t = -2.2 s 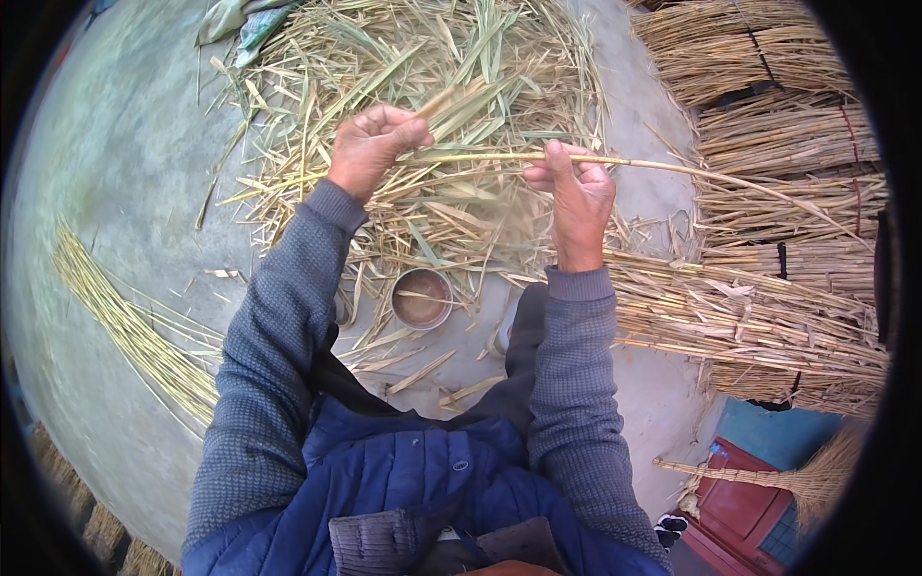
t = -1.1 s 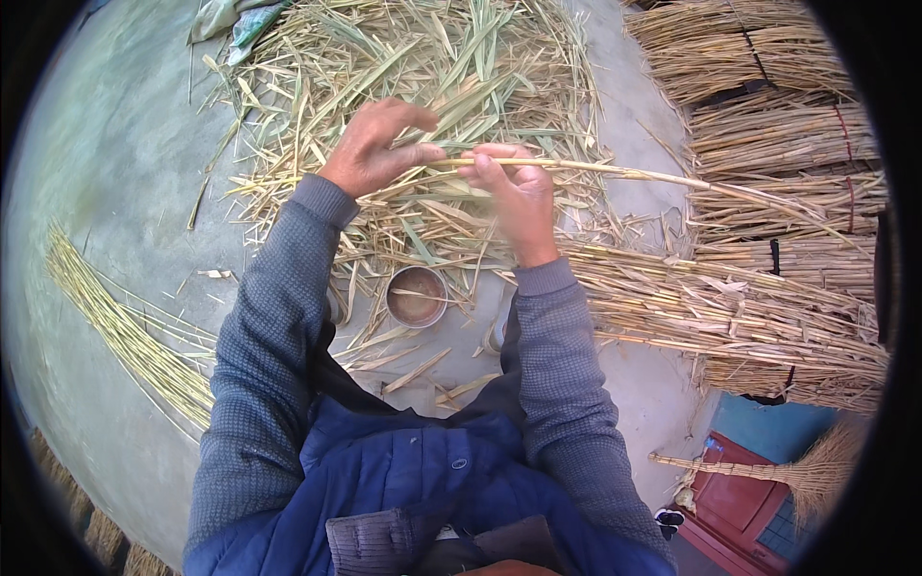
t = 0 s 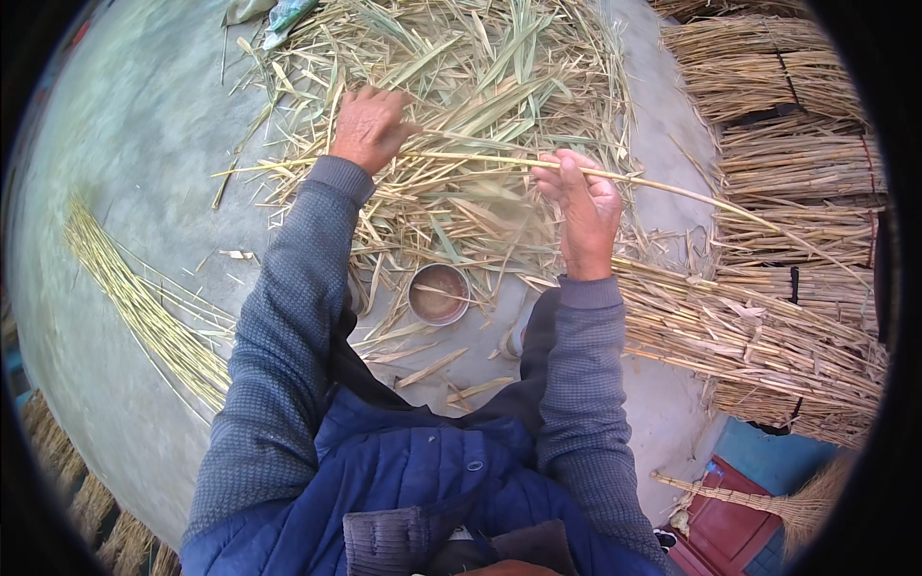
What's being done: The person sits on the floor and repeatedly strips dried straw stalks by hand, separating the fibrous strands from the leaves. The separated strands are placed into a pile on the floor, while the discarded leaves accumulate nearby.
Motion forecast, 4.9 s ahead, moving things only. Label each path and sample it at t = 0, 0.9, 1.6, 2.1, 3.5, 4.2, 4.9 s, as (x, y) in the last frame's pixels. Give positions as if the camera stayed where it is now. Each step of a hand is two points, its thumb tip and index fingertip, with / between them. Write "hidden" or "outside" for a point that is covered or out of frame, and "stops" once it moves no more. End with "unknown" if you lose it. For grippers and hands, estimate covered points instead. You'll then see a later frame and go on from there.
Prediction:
long straw stalk: (536, 163) (541, 161) (526, 157) (529, 164) (522, 161) (514, 143) (511, 152)
left hand: (423, 123)/(407, 102) (484, 165)/(477, 137) (490, 169)/(484, 154) (429, 111)/(416, 96) (413, 78)/(406, 78) (417, 138)/(408, 131) (479, 121)/(472, 116)
right hand: (570, 161)/(560, 155) (551, 156)/(541, 149) (587, 157)/(579, 154) (585, 161)/(579, 158) (582, 159)/(573, 160) (590, 162)/(587, 149) (567, 156)/(563, 154)

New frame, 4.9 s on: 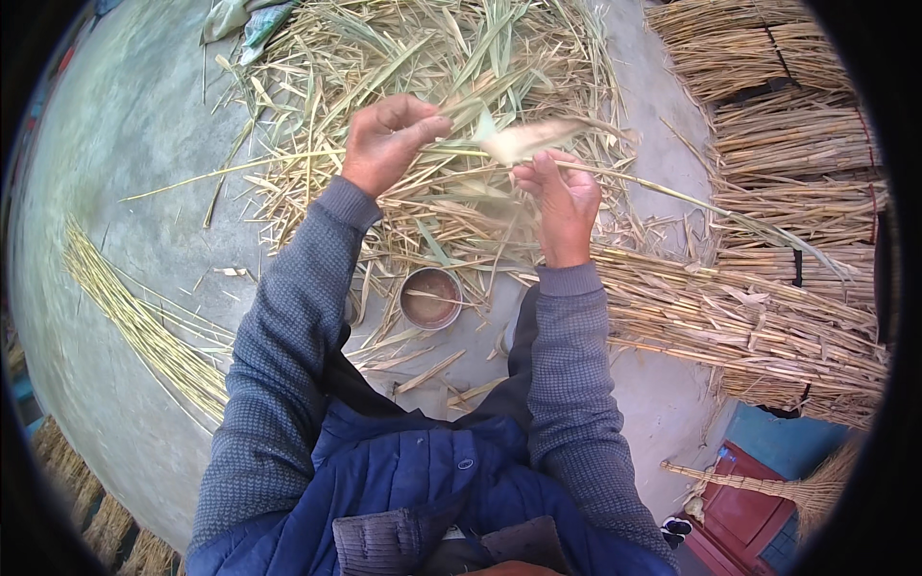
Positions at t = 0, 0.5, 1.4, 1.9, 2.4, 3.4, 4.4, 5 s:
long straw stalk: (483, 153) (478, 151) (462, 157) (452, 144) (451, 148) (441, 149) (439, 163) (426, 169)
left hand: (445, 123)/(438, 119) (467, 158)/(461, 145) (454, 149)/(444, 149) (433, 121)/(412, 95) (426, 152)/(412, 148) (446, 154)/(434, 145) (472, 134)/(467, 127) (477, 165)/(465, 156)
right hand: (542, 152)/(539, 150) (513, 150)/(509, 144) (536, 154)/(521, 155) (531, 154)/(519, 154) (553, 160)/(545, 151) (557, 157)/(550, 149) (557, 162)/(549, 159) (548, 157)/(544, 153)

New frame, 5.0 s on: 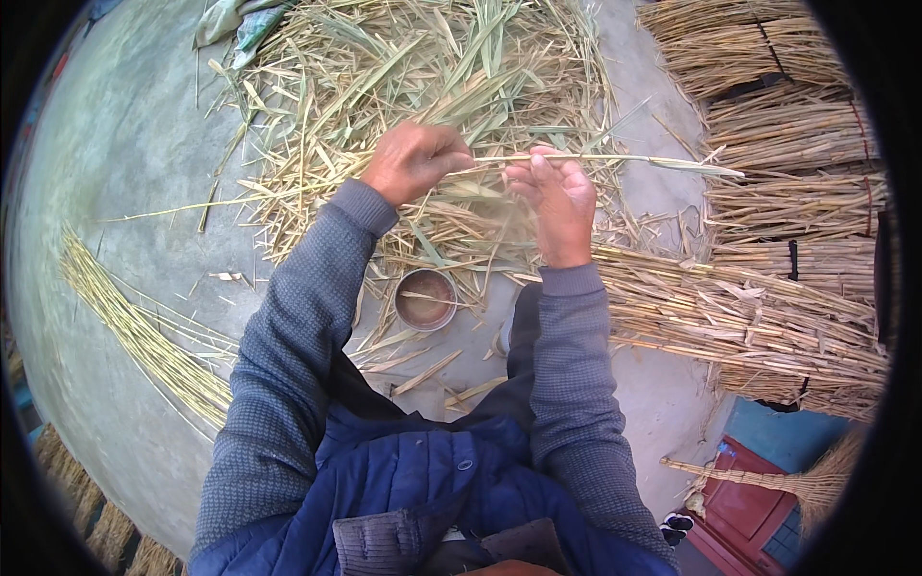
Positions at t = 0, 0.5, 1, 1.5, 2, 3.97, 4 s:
long straw stalk: (418, 170) (416, 168) (413, 173) (397, 160) (392, 178) (372, 172) (371, 172)
left hand: (469, 165)/(457, 157) (490, 170)/(481, 163) (438, 126)/(422, 104) (439, 160)/(422, 163) (493, 161)/(485, 155) (458, 173)/(452, 164) (458, 172)/(451, 164)
right hand: (539, 156)/(535, 152) (542, 162)/(539, 158) (555, 161)/(553, 160) (576, 157)/(570, 149) (555, 161)/(552, 159) (572, 155)/(564, 154) (571, 155)/(563, 153)

